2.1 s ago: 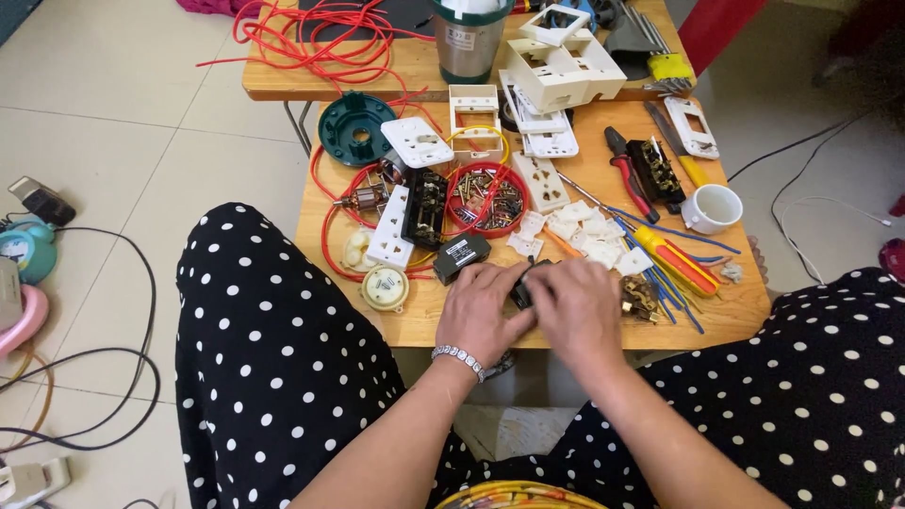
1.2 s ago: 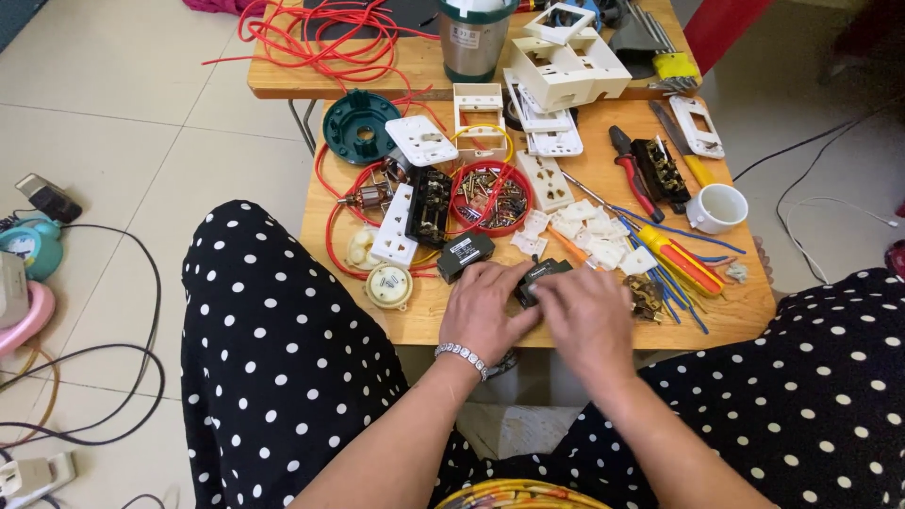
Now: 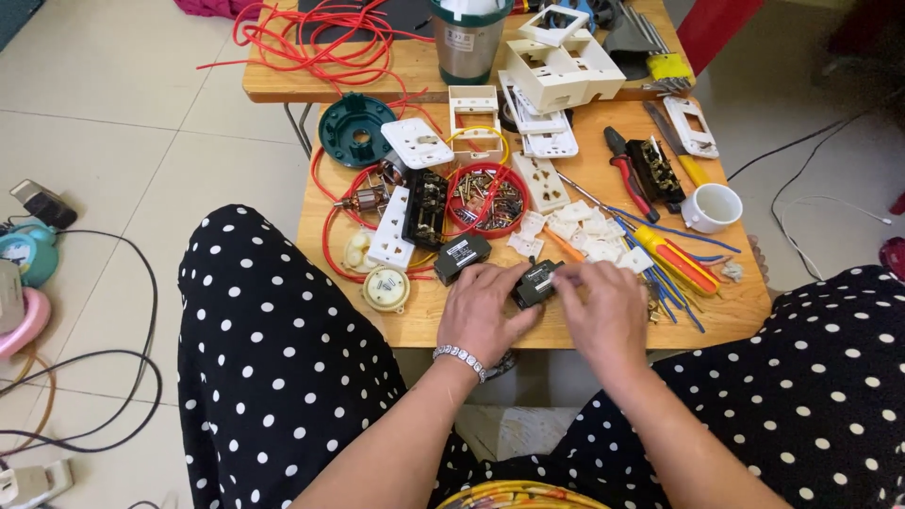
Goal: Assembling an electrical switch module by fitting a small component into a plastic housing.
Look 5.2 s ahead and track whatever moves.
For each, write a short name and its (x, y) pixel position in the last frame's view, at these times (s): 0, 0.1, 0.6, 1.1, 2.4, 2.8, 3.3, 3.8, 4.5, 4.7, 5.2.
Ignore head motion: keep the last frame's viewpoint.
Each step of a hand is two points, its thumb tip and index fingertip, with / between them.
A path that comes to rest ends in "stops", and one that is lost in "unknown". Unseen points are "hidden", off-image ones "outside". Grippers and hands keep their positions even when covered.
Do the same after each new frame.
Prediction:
black rectangular capacitor module: (536, 284) (537, 283) (536, 277) (540, 284) (525, 281) (523, 283) (530, 277) (536, 276) (530, 271) (515, 287) (516, 290)
small white cotton wad: (556, 263) (556, 263) hidden hidden (543, 261) (536, 262) (521, 284) (516, 297) (506, 287) (505, 281) (515, 279)
left hand: (535, 309)/(526, 268) (537, 310)/(526, 267) (528, 308)/(526, 267) (528, 285)/(531, 268) (535, 305)/(520, 273) (535, 304)/(522, 274) (528, 305)/(521, 275) (528, 304)/(521, 273) (520, 302)/(518, 274) (522, 304)/(515, 280) (525, 308)/(517, 275)
right hand: (557, 283)/(559, 279) (563, 270)/(566, 265) (526, 298)/(527, 290) (564, 264)/(566, 259) (542, 269)/(548, 260) (540, 268)/(540, 261) (531, 294)/(529, 285) (523, 305)/(519, 298) (515, 294)/(513, 287) (514, 283)/(514, 278) (524, 279)/(525, 275)

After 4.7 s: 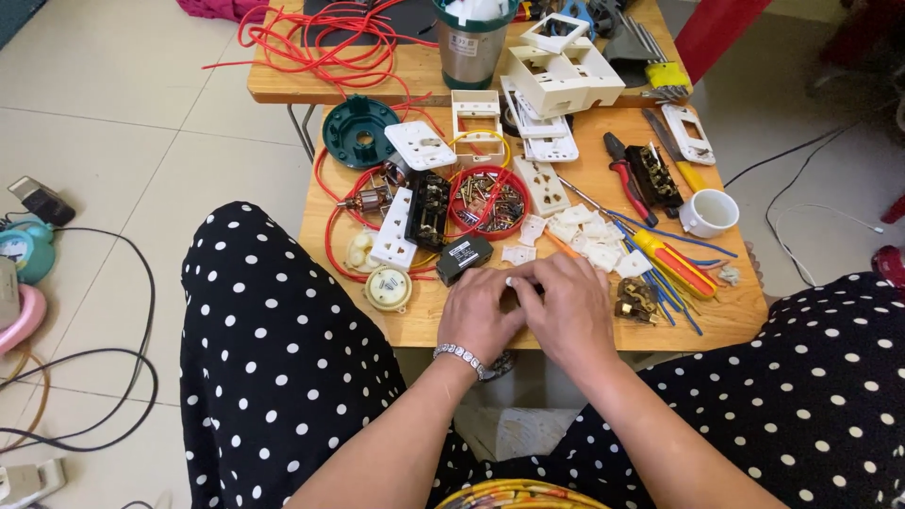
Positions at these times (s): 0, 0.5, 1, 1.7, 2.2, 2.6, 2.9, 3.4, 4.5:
small white cotton wad: (509, 281) (519, 280) (525, 290) (536, 264) (521, 289) (522, 269) (530, 265) (544, 257) (515, 266)
left hand: (525, 305)/(518, 281) (528, 309)/(520, 277) (535, 307)/(521, 279) (533, 312)/(520, 275) (526, 303)/(514, 265) (525, 306)/(515, 268) (521, 306)/(512, 274) (519, 295)/(501, 260) (522, 300)/(505, 265)
right hand: (517, 283)/(517, 279) (527, 280)/(529, 276) (531, 296)/(533, 291) (540, 272)/(541, 264) (532, 293)/(528, 285) (530, 275)/(528, 267) (510, 278)/(510, 271) (552, 265)/(554, 260) (526, 272)/(521, 267)

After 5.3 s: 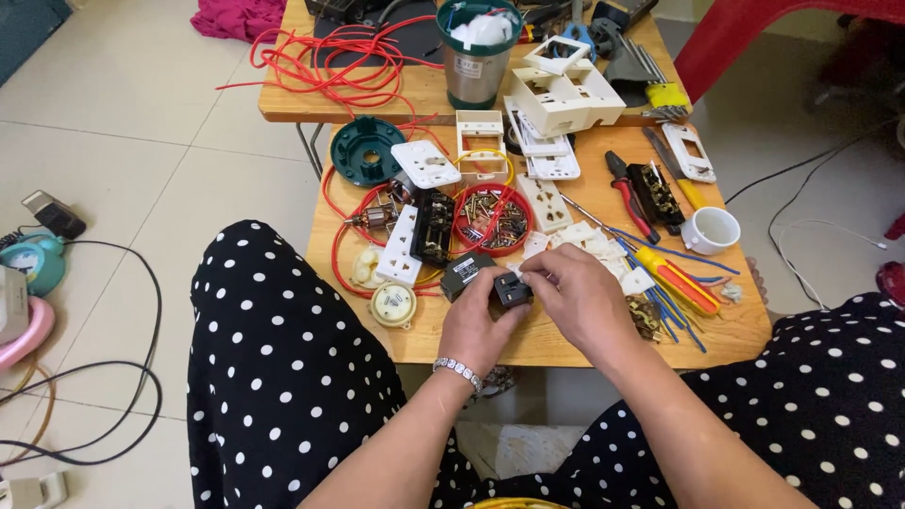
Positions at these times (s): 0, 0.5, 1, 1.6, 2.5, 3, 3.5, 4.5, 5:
small white cotton wad: (520, 273) (517, 268) (531, 282) (536, 291) (531, 282) stops
right hand: (531, 282)/(525, 274) (531, 278)/(524, 271) (542, 294)/(539, 287) (543, 302)/(541, 296) (546, 293)/(536, 280) (541, 288)/(536, 282) (536, 281)/(536, 277) stops

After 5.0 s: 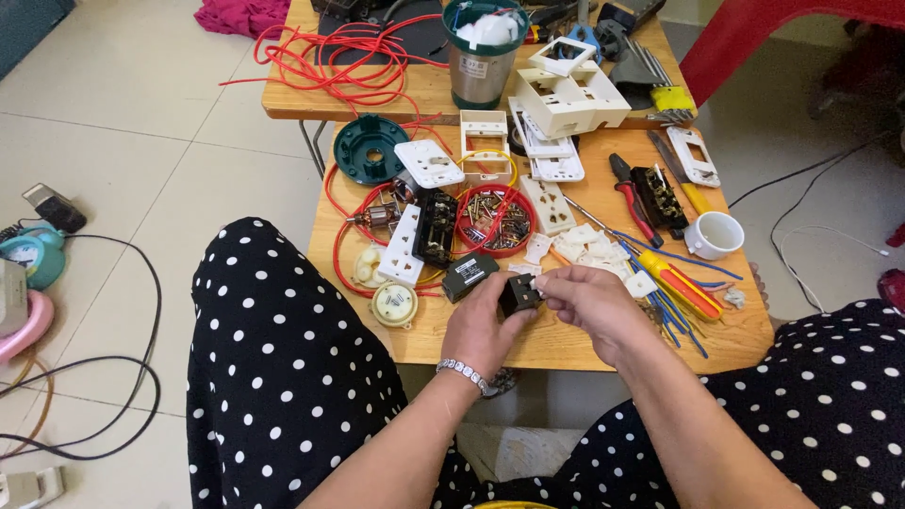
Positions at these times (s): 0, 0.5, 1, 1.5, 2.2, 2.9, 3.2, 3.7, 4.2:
small white cotton wad: (533, 284) (528, 283) (530, 285) (525, 287) (516, 268) (515, 265) (540, 277) (538, 278) (537, 289)
right hand: (540, 284)/(542, 284) (531, 293)/(535, 282) (539, 295)/(536, 282) (528, 295)/(531, 286) (529, 270)/(527, 267) (530, 270)/(526, 270) (549, 291)/(543, 278) (546, 293)/(538, 275) (552, 299)/(543, 292)

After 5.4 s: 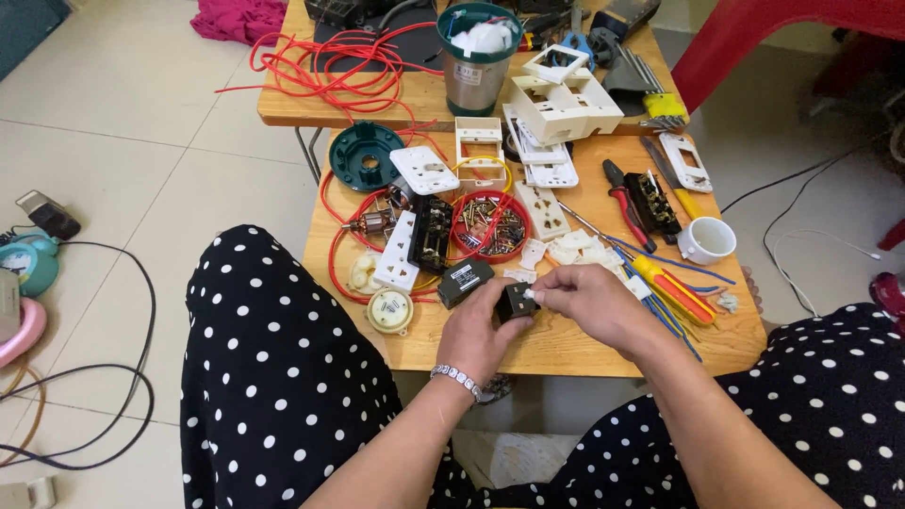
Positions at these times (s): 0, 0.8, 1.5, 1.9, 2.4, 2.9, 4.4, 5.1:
small white cotton wad: (530, 294) (535, 286) (527, 278) (541, 301) (531, 294) (537, 300) (552, 309) (552, 310)
right hand: (543, 300)/(537, 297) (548, 297)/(544, 289) (537, 285)/(527, 278) (552, 322)/(547, 312) (540, 301)/(535, 290) (542, 312)/(540, 302) (554, 318)/(558, 311) (560, 313)/(553, 302)

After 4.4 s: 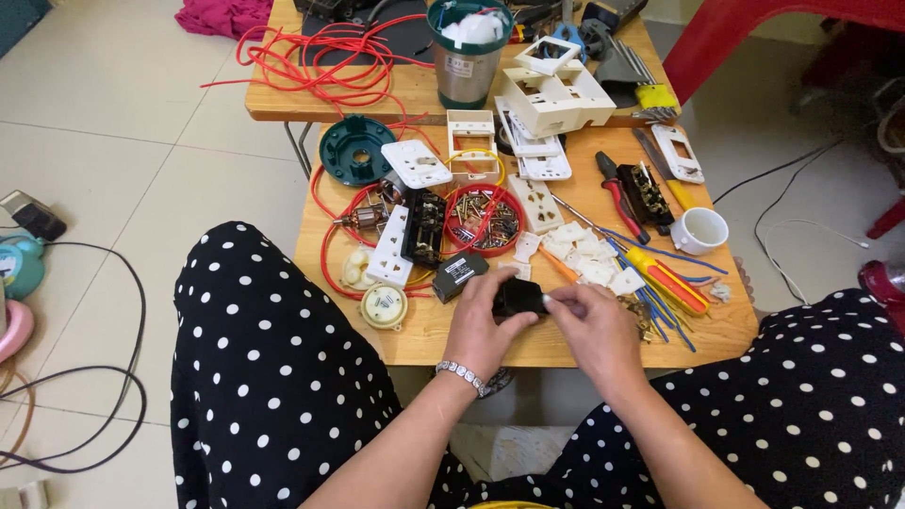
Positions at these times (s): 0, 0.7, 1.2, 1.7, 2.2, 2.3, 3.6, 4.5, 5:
right hand: (549, 309)/(552, 301) (554, 304)/(547, 292) (532, 310)/(529, 301) (549, 310)/(548, 301) (522, 306)/(518, 298) (543, 303)/(539, 296) (532, 292)/(529, 286) (538, 307)/(535, 302) (546, 308)/(542, 302)

